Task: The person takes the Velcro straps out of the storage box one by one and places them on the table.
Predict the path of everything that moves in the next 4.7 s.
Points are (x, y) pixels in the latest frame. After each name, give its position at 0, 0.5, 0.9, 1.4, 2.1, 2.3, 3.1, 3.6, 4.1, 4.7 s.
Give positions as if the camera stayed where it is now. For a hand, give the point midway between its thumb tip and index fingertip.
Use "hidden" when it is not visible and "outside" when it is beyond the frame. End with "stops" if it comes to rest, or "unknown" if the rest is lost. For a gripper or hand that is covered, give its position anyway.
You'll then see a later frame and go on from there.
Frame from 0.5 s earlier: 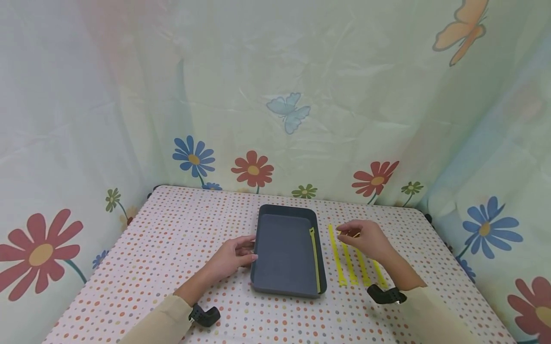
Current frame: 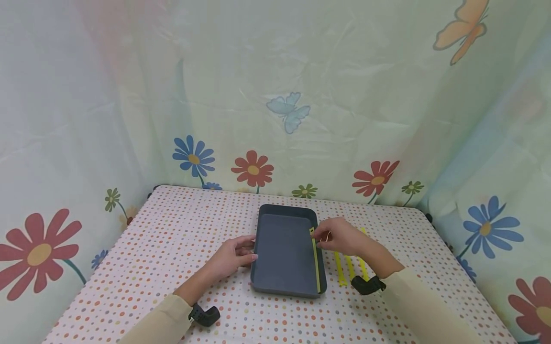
right hand: (327, 243) (324, 255) (324, 259) (325, 255) (323, 254) (325, 253) (325, 256) stops

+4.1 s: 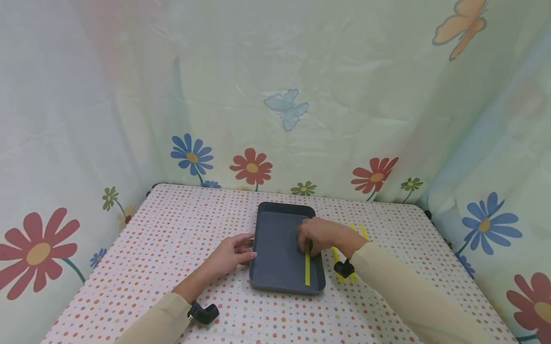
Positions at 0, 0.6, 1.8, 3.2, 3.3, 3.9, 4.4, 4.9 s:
yellow Velcro strap: (307, 255) (307, 254) (300, 248) (332, 217) (337, 217) (355, 224) (372, 235) (383, 242)
right hand: (321, 255) (321, 255) (314, 249) (341, 214) (345, 213) (366, 219) (382, 227) (393, 236)

